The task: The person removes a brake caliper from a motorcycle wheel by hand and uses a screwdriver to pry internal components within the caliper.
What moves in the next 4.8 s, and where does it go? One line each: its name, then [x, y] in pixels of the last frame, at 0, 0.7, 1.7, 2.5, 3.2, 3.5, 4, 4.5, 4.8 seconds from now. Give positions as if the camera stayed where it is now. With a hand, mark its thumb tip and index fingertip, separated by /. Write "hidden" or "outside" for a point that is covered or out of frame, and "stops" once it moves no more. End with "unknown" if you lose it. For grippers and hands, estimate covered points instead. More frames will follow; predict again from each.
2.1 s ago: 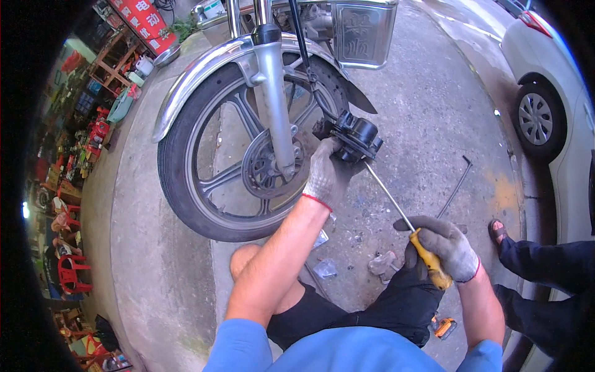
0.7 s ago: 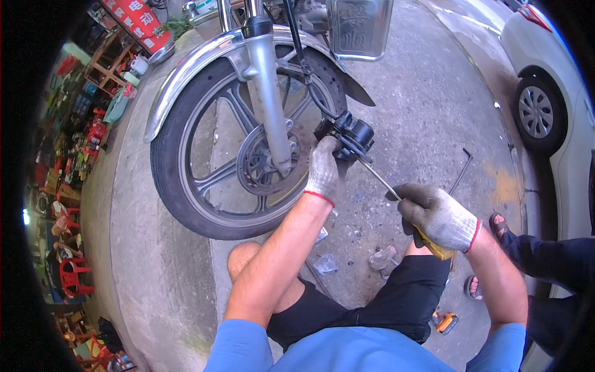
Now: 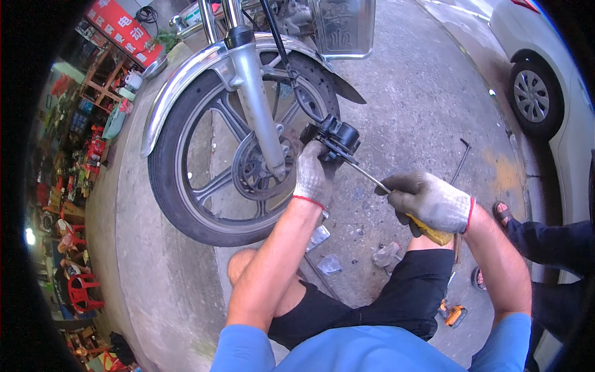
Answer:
black brake caliper: [336, 139] [330, 142] [327, 146] [329, 147] [328, 146] [331, 140] [329, 136] [320, 141] [315, 137]
yellow-handled screwdriver: [394, 196] [405, 206] [455, 213] [402, 174] [410, 194] [417, 226] [407, 235] [411, 216] [401, 219]
left hand: [323, 146]/[330, 127] [318, 149]/[325, 132] [303, 147]/[320, 126] [312, 153]/[326, 132] [310, 151]/[324, 132] [316, 143]/[326, 126] [307, 134]/[325, 117] [296, 134]/[316, 121] [290, 134]/[314, 118]
right hand: [392, 198]/[382, 194] [378, 212]/[372, 209] [398, 245]/[387, 229] [366, 211]/[357, 180] [375, 222]/[369, 190] [393, 244]/[384, 218] [387, 249]/[381, 228] [391, 226]/[392, 218] [395, 223]/[398, 222]

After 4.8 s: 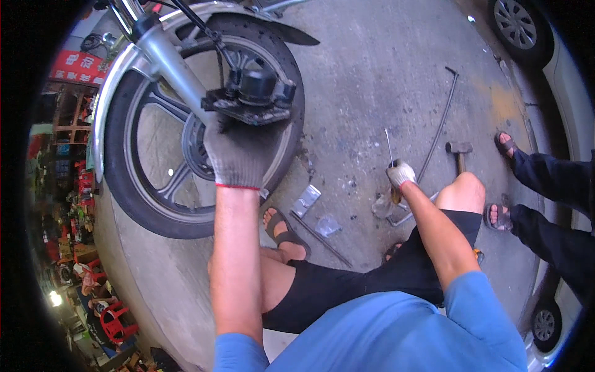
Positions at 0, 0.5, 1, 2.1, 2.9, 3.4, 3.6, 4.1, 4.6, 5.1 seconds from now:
black brake caliper: [253, 96] [257, 95] [255, 98] [252, 108] [254, 107] [254, 108] [257, 107] [257, 105] [265, 105] [266, 105]
yellow-handled screwdriver: [392, 165] [395, 175] [378, 190] stops
small metal bolt: hidden hidden hidden [302, 80] [285, 88] [288, 95] [290, 94] [292, 94] [297, 97] hidden
left hand: [222, 103]/[246, 76] [223, 102]/[248, 79] [218, 103]/[241, 74] [216, 112]/[243, 87] [221, 109]/[248, 84] [224, 113]/[246, 86] [228, 113]/[248, 86] [228, 110]/[247, 84] [236, 111]/[255, 85] [248, 113]/[258, 86]
right hand: [389, 169]/[392, 166] [397, 181]/[399, 176] [319, 211]/[320, 211] [312, 64]/[311, 58] [294, 83]/[296, 82] [290, 92]/[297, 86] [290, 91]/[295, 83] [294, 92]/[291, 82] [297, 90]/[300, 89] [304, 93]/[301, 88]

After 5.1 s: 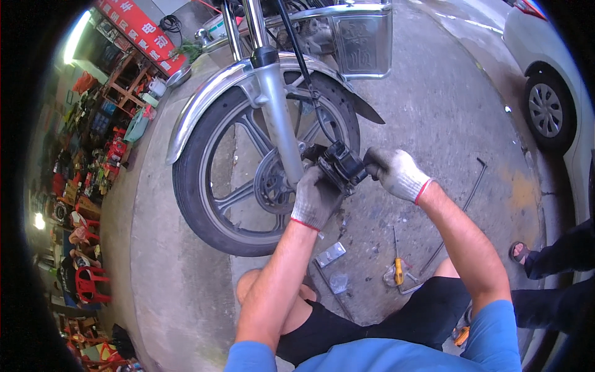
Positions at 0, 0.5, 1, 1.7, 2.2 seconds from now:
left hand: [326, 167]/[339, 149] [324, 169]/[326, 151] [324, 166]/[334, 150] [325, 164]/[338, 150] [327, 163]/[340, 151]

